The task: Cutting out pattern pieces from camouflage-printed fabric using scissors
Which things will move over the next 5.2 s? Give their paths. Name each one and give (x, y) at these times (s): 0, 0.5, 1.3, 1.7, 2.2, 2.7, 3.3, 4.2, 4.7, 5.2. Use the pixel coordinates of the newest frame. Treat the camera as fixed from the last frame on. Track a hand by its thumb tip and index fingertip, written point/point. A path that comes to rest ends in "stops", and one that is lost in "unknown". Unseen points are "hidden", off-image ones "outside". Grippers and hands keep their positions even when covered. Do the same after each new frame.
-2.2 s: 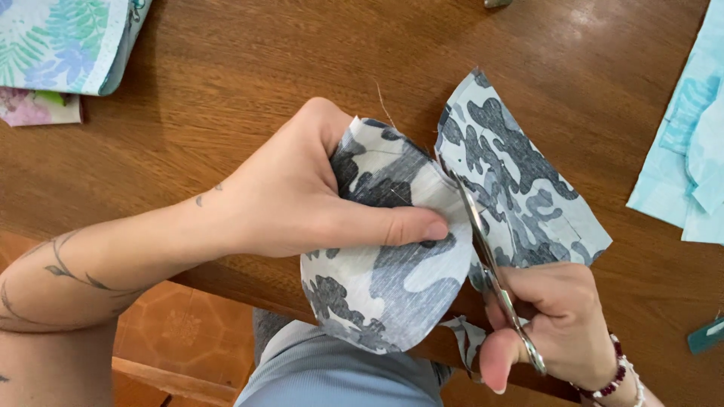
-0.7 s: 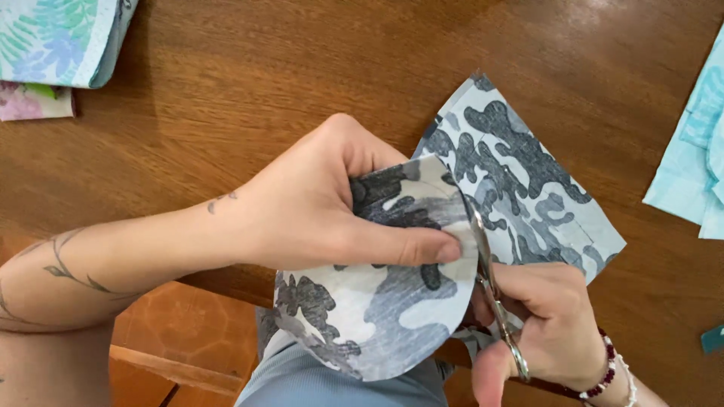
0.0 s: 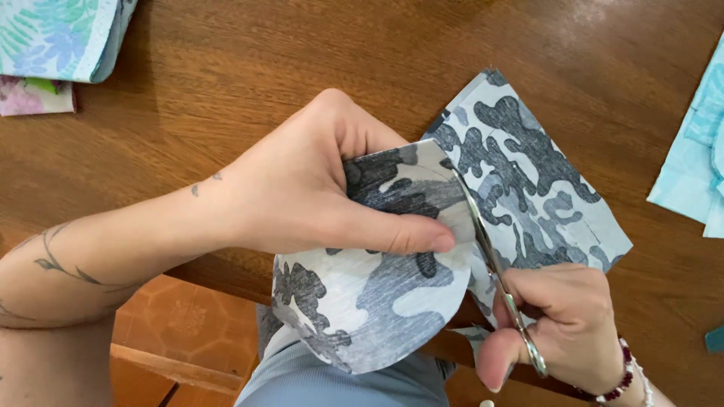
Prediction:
metal scissors: (496, 269) (501, 266) (491, 273) (490, 278) (488, 277) (495, 276) (481, 281) (485, 294) (484, 294) (479, 284)
oval camouflage fabric piece: (373, 262) (370, 248) (360, 271) (346, 267) (325, 260) (324, 256) (329, 283) (308, 270) (301, 270) (305, 263)
left hand: (447, 245)/(448, 235) (441, 242)/(435, 231) (449, 244)/(436, 252) (440, 246)/(427, 245) (418, 245)/(404, 238) (422, 213)/(417, 218) (423, 254)/(430, 251) (406, 260)/(363, 238) (397, 258)/(349, 235) (402, 255)/(368, 236)
right hand: (487, 374)/(520, 331) (483, 351)/(533, 329) (487, 369)/(507, 323) (476, 372)/(517, 331) (472, 364)/(529, 325) (511, 371)/(508, 323) (495, 379)/(500, 328) (481, 378)/(528, 335) (474, 376)/(544, 330) (505, 380)/(538, 325)

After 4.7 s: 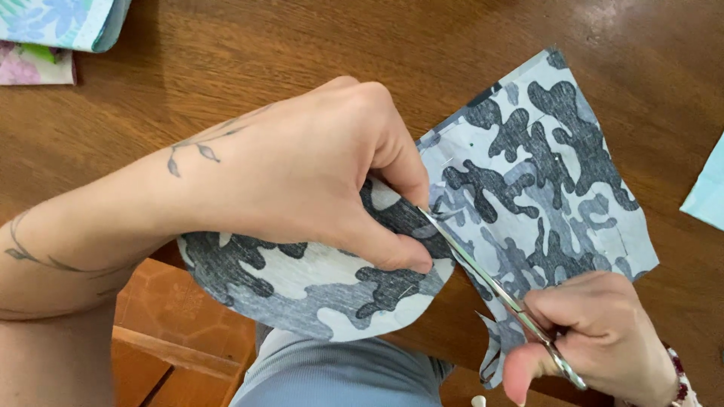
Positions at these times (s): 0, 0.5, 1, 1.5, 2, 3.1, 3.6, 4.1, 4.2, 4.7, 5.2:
metal scissors: (507, 301) (503, 291) (484, 281) (480, 283) (485, 283) (479, 283) (597, 203) (572, 181) (581, 185) (628, 173) (664, 211)
oval camouflage fabric piece: (320, 269) (323, 260) (329, 274) (326, 289) (328, 294) (328, 294) (342, 171) (292, 32) (260, 32) stops
large pinned camouflage fabric: (534, 187) (534, 187) (534, 187) (534, 187) (534, 187) (534, 187) (534, 187) (534, 187) (534, 187) (524, 214) (500, 203)
left hand: (429, 262)/(377, 234) (432, 258)/(395, 235) (427, 276)/(415, 258) (418, 278)/(388, 263) (420, 273)/(409, 267) (424, 279)/(410, 267) (385, 133)/(434, 95) outside (356, 8)/outside (373, 208)/(374, 211) (477, 256)/(560, 193)
right hand: (494, 387)/(572, 342) (531, 395)/(566, 337) (460, 345)/(550, 318) (453, 338)/(559, 321) (464, 328)/(553, 313) (461, 348)/(542, 302) (564, 289)/(571, 295) (534, 232)/(539, 266) (554, 243)/(541, 267) (566, 235)/(559, 229) outside/(589, 289)

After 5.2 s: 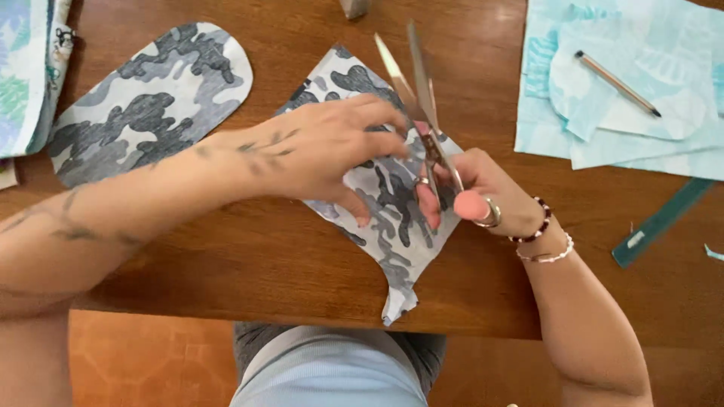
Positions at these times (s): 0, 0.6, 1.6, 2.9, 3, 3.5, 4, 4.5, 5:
metal scissors: (430, 138) (634, 113) (465, 175) (472, 171) (473, 167) (475, 160) (486, 160) (456, 202) (455, 194)
large pinned camouflage fabric: (379, 181) (363, 188) (408, 134) (410, 144) (408, 143) (402, 144) (396, 127) (365, 125) (376, 174)
left hand: (367, 223)/(404, 156) (404, 190)/(383, 165) (414, 132)/(417, 131) (414, 141)/(422, 120) (414, 142)/(422, 120) (407, 140)/(415, 113) (400, 126)/(407, 95) (397, 79)/(389, 53) (422, 145)/(408, 135)
right hand: (471, 205)/(438, 214) (619, 208)/(557, 197) (451, 245)/(434, 204) (445, 241)/(476, 226) (445, 242)/(472, 226) (457, 236)/(478, 230) (478, 233)/(496, 230) (452, 275)/(469, 245) (453, 278)/(451, 241)

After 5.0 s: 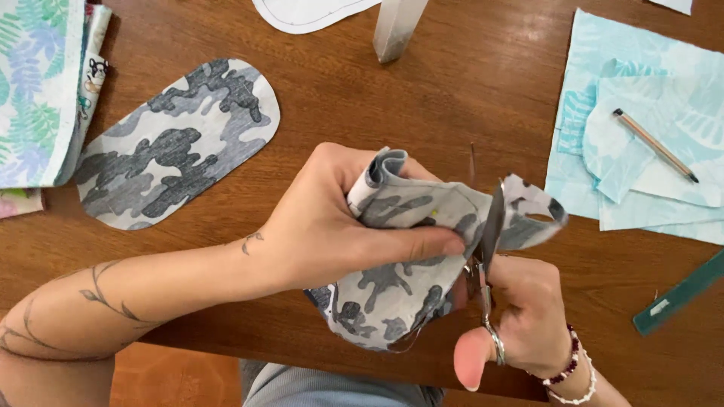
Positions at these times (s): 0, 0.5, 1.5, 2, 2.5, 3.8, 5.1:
metal scissors: (481, 266) (479, 270) (487, 269) (487, 275) (486, 272) (469, 275) (462, 283)
large pinned camouflage fabric: (402, 243) (401, 248) (380, 243) (364, 239) (350, 214) (333, 251) (305, 258)
left hand: (458, 245)/(443, 229) (457, 249)/(442, 232) (444, 254)/(420, 224) (431, 245)/(421, 217) (413, 183)/(375, 181) (415, 243)/(403, 230) (389, 251)/(356, 238)
right hand: (474, 369)/(471, 308) (469, 378)/(473, 304) (471, 366)/(494, 332) (476, 364)/(509, 328) (476, 361)/(502, 323) (454, 364)/(500, 324) (463, 375)/(498, 326)

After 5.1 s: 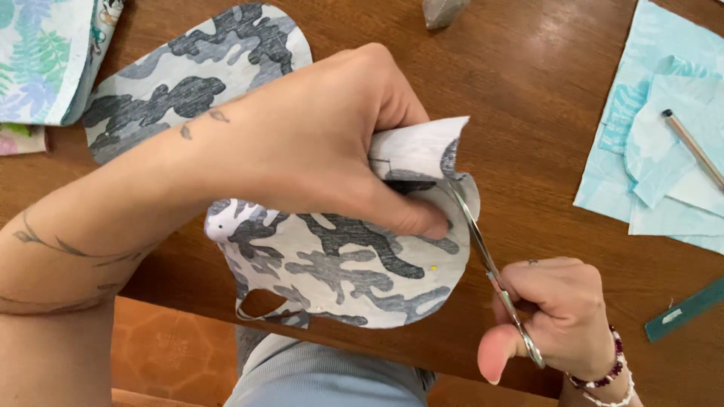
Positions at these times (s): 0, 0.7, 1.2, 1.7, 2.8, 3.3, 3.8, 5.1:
metal scissors: (492, 274) (488, 270) (490, 300) (461, 328) (497, 361) (490, 375) (488, 378) (474, 366)
large pinned camouflage fabric: (345, 232) (323, 225) (362, 177) (370, 188) (383, 193) (386, 209) (380, 201) (396, 230)
left hand: (438, 233)/(403, 215) (403, 238)/(389, 197) (411, 379)/(408, 386) (340, 229)/(360, 186) (415, 293)/(406, 267) (404, 303)/(390, 265) (394, 317)/(382, 284) (398, 336)/(406, 282)
right hand: (490, 368)/(523, 321) (477, 350)/(520, 315) (474, 382)/(528, 350) outside/(495, 389) outside/(457, 395) outside outside outside

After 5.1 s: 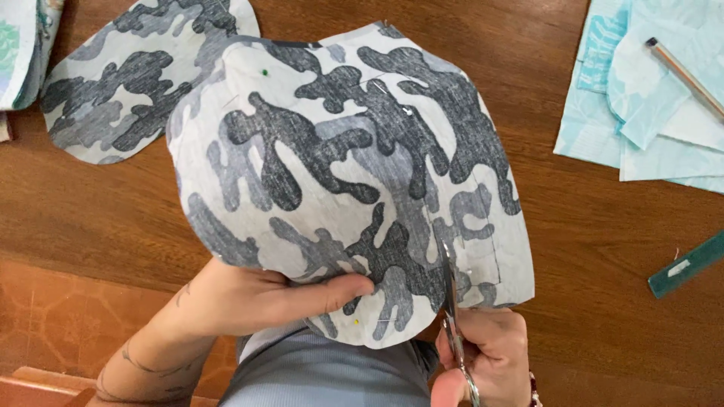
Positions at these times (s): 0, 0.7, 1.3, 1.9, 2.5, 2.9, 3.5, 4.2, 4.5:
metal scissors: (450, 322) (447, 316) (454, 318) (460, 309) (444, 309) (445, 308) (444, 304) (444, 302) (459, 312)
large pinned camouflage fabric: (351, 181) (361, 180) (394, 208) (415, 191) (377, 186) (377, 184) (374, 177) (393, 187) (431, 224)
left hand: (360, 291)/(365, 234) (359, 288)/(360, 246) (381, 309)/(393, 258) (375, 351)/(401, 270) (364, 241)/(374, 222) (370, 236)/(383, 207) (367, 236)/(376, 212) (375, 240)/(381, 222) (390, 271)/(405, 216)
right hand: (447, 399)/(456, 367) (442, 392)/(454, 371) (440, 395)/(442, 355) (436, 379)/(460, 351) (439, 389)/(438, 345) (436, 389)/(435, 353) (418, 378)/(440, 349) (414, 382)/(438, 343) (425, 389)/(470, 251)

